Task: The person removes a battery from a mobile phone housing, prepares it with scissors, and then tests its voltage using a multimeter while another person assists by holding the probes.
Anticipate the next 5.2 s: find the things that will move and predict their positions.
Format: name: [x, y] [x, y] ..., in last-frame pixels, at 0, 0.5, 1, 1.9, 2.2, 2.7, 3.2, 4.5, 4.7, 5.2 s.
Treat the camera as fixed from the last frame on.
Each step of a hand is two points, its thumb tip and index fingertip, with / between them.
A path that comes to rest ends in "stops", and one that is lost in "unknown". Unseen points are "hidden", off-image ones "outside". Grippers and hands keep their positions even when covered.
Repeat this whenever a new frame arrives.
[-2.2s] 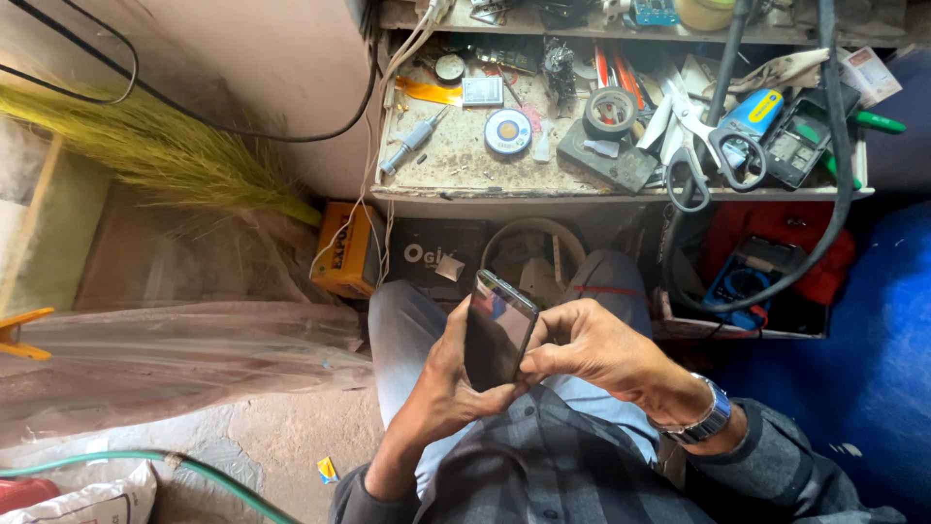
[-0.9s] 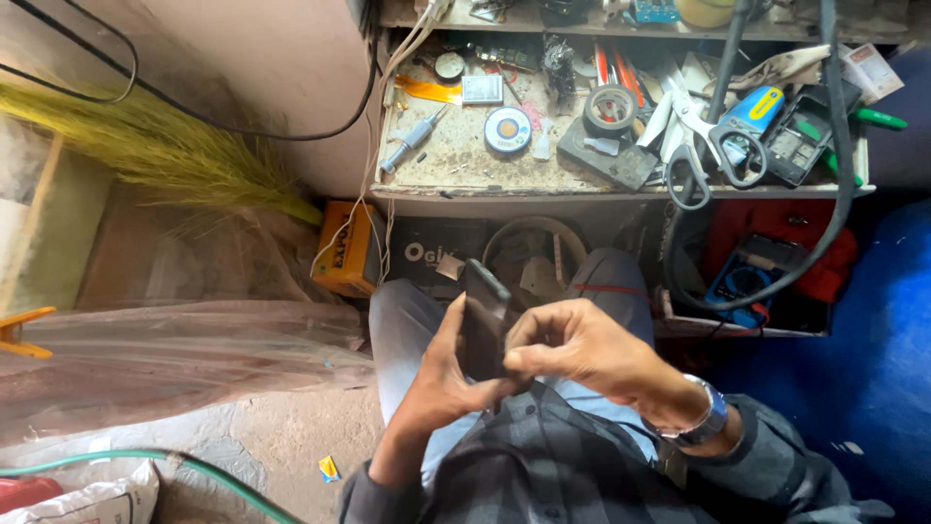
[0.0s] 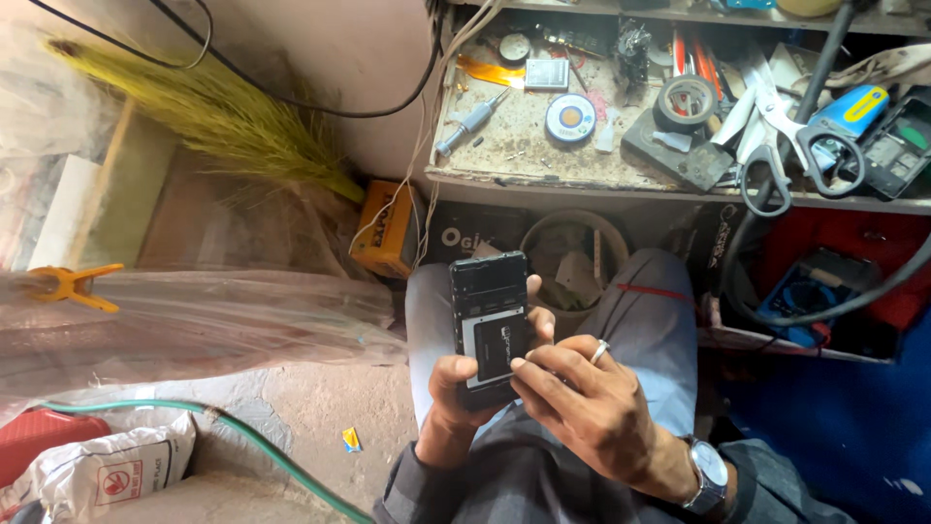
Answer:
black smartphone: [492, 329] [493, 316] [493, 318] [510, 326] [509, 328] [515, 338] [511, 330] [453, 299] [456, 292] [462, 290]
black and silver phone battery: [496, 345] [497, 328] [499, 330] [518, 343] [517, 345] [519, 355] [518, 347] [457, 308] [462, 299] [469, 298]
silver precision screwdriver: [473, 122] [473, 122] [473, 122] [473, 122] [473, 122] [473, 122] [473, 122] [560, 84] [583, 243] [542, 326]
left hand: [461, 364]/[535, 284] [468, 330]/[524, 272] [471, 335]/[521, 285] [501, 337]/[519, 314] [500, 336]/[518, 313] [509, 352]/[522, 322] [501, 341]/[518, 305] [405, 289]/[458, 253] [413, 283]/[457, 248] [424, 281]/[468, 248]
right hand: [520, 388]/[518, 360] [512, 372]/[509, 345] [525, 370]/[522, 343] [543, 372]/[534, 370] [542, 374]/[534, 374] [545, 380]/[529, 365] [544, 377]/[530, 369] [536, 102]/[548, 92] [554, 258]/[552, 243] [512, 344]/[510, 317]

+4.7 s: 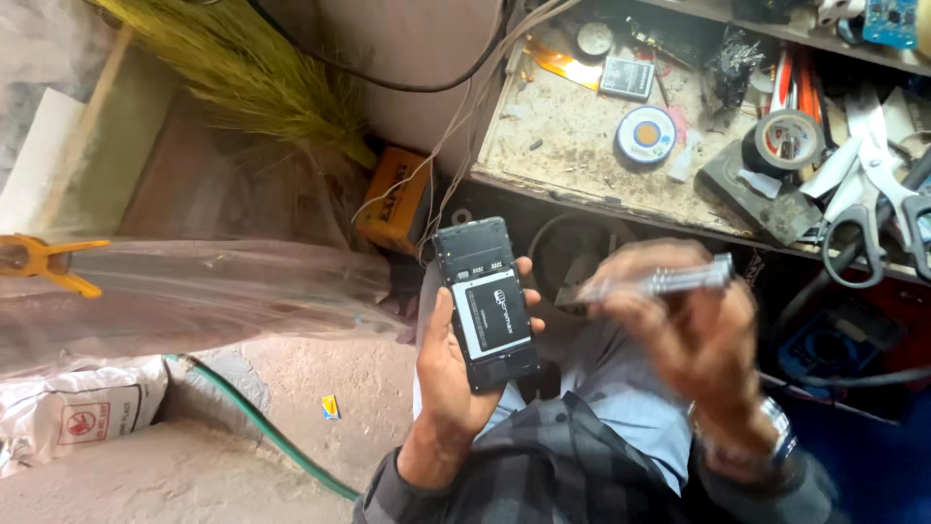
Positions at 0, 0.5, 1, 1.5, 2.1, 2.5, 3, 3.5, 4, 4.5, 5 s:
black smartphone: [486, 304] [497, 306] [491, 312] [497, 319] [507, 317] [524, 324] [545, 170] [547, 162] [553, 159] [556, 148] [556, 148]
black and silver phone battery: [492, 313] [502, 315] [496, 313] [503, 326] [526, 338] [625, 294] [674, 240] [667, 240] [666, 244] [657, 236] [631, 264]
silver precision screwdriver: [655, 282] [588, 365] [560, 424] [609, 363] [566, 444] [735, 334] [758, 284] [731, 288] [720, 293] [723, 293] [715, 309]
left hand: [440, 289]/[492, 253] [454, 290]/[506, 257] [442, 291]/[493, 253] [451, 304]/[503, 265] [454, 313]/[531, 286] [501, 313]/[532, 286] [531, 163]/[487, 108] [549, 149]/[504, 128] [559, 143]/[513, 135] [563, 259]/[526, 169] [586, 274]/[580, 222]
right hand: [617, 293]/[615, 274] [548, 377]/[553, 349] [533, 416]/[536, 404] [585, 350]/[575, 328] [554, 386]/[553, 367] [678, 295]/[680, 270] [718, 265]/[699, 241] [695, 272]/[691, 233] [698, 270]/[688, 252] [693, 273]/[686, 263] [672, 297]/[654, 286]

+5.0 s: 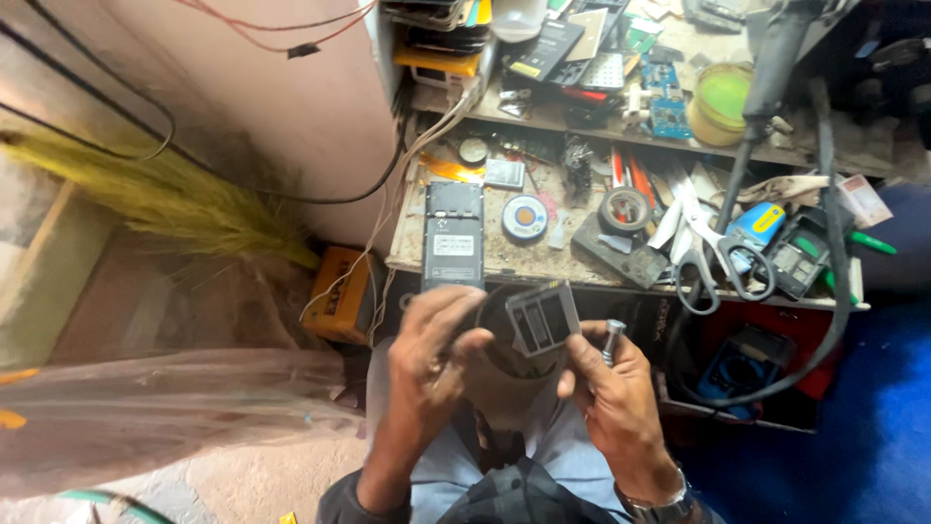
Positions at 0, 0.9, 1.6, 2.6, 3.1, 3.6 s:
black and silver phone battery: [543, 319] [521, 373] [518, 378] [513, 385] [521, 395] [519, 390]
silver precision screwdriver: [610, 346] [609, 386] [607, 399] [590, 402] [601, 407] [598, 406]
left hand: [493, 333]/[479, 292] [493, 358]/[498, 351] [486, 368]/[489, 359] [479, 371]/[486, 362] [494, 393]/[488, 376] [487, 393]/[485, 376]
right hand: [579, 341]/[565, 335] [563, 390]/[552, 381] [554, 396]/[548, 386] [541, 410]/[540, 396] [547, 413]/[548, 405] [544, 411]/[544, 397]

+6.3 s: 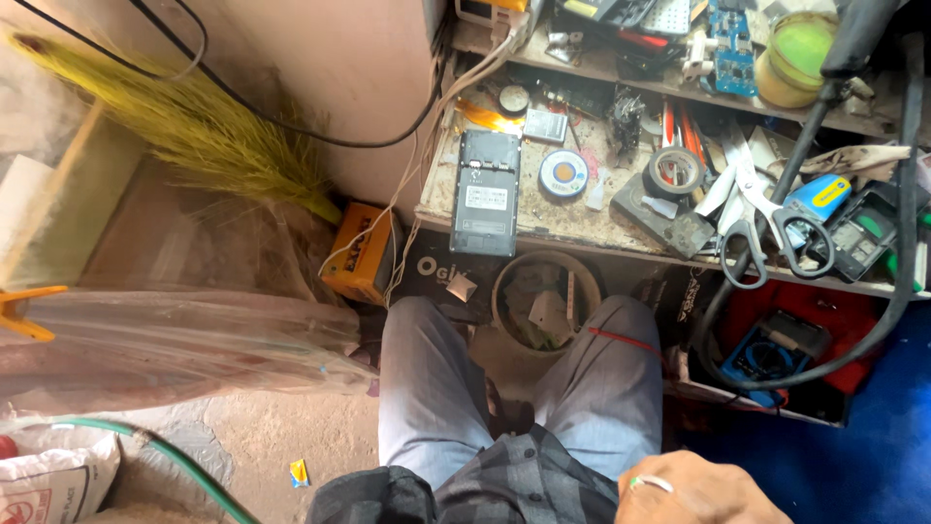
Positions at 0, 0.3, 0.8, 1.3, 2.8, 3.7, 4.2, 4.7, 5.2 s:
black and silver phone battery: hidden [578, 428] [521, 398] [508, 423] [521, 468] stops
silver precision screwdriver: hidden [661, 426] [577, 386] [598, 399] [606, 451] stops
left hand: outside [572, 441]/[549, 424] [545, 398]/[529, 364] [523, 434]/[525, 424] [534, 479]/[535, 463] [535, 490]/[536, 469] stops
right hand: outside [607, 446]/[596, 423] [551, 403]/[540, 399] [631, 381]/[591, 395] [568, 476]/[573, 454] stops

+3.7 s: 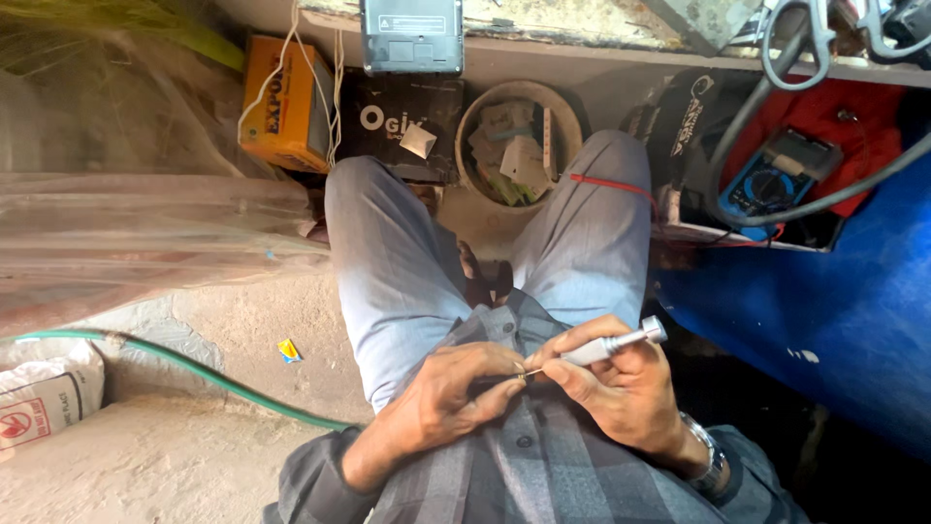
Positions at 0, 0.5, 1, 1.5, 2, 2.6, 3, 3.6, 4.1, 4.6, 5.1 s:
black and silver phone battery: [498, 378] [498, 381] [497, 380] [500, 381] [501, 382] [499, 369] [389, 174] [399, 7] outside stops
silver precision screwdriver: [599, 348] [597, 353] [597, 354] [600, 349] [595, 355] [620, 320] outside outside stops
blue multimeter with leads: [777, 178] [777, 178] [777, 178] [777, 178] [777, 178] [777, 178] [777, 178] [777, 178] [777, 178] [742, 178] [706, 341]
left hand: [516, 393]/[516, 372] [516, 393]/[514, 374] [517, 396]/[515, 375] [520, 395]/[518, 376] [521, 395]/[518, 373] [516, 376]/[513, 359] [392, 184]/[377, 160] outside [258, 52]/[192, 1] [451, 288]/[452, 259] [568, 328]/[565, 304]
right hand: [560, 373]/[562, 347] [554, 377]/[556, 355] [553, 377]/[557, 354] [560, 375]/[560, 349] [555, 383]/[555, 356] [572, 342]/[573, 311] [556, 45]/outside outside [646, 254]/[646, 253] [724, 199]/[741, 201] [714, 377]/[700, 352]

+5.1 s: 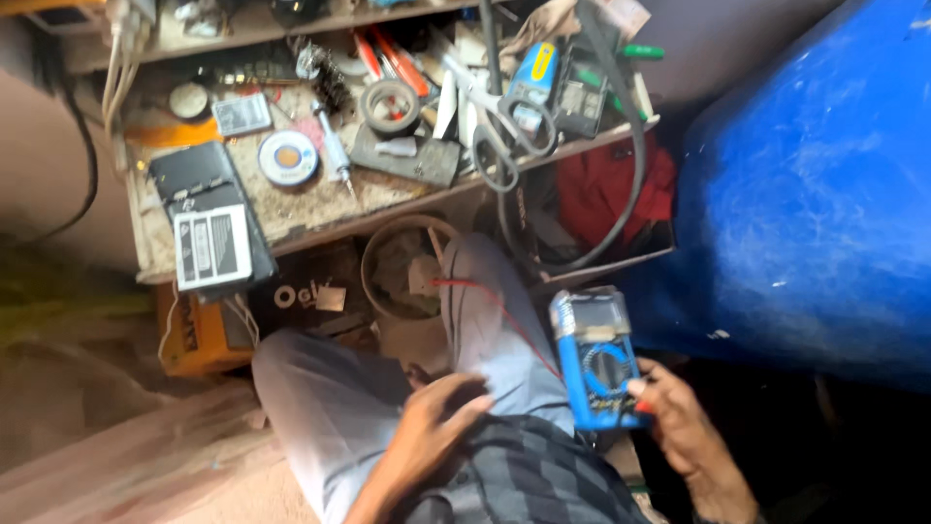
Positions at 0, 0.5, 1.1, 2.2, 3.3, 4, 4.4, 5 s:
blue multimeter with leads: [599, 360] [318, 424] outside [225, 494] [257, 473] [255, 470] [261, 466] outside
left hand: [483, 404]/[478, 381] [386, 414]/[343, 381] outside/[209, 496] [342, 461]/[295, 470] [343, 459]/[324, 445] [340, 457]/[310, 441] [350, 446]/[319, 435] outside/[184, 514]
right hand: [633, 382]/[621, 362] [530, 356]/[525, 354] [419, 511]/[387, 479] [364, 432]/[343, 383] [379, 424]/[360, 373] [379, 422]/[365, 364] [379, 420]/[363, 363] [426, 480]/[400, 462]

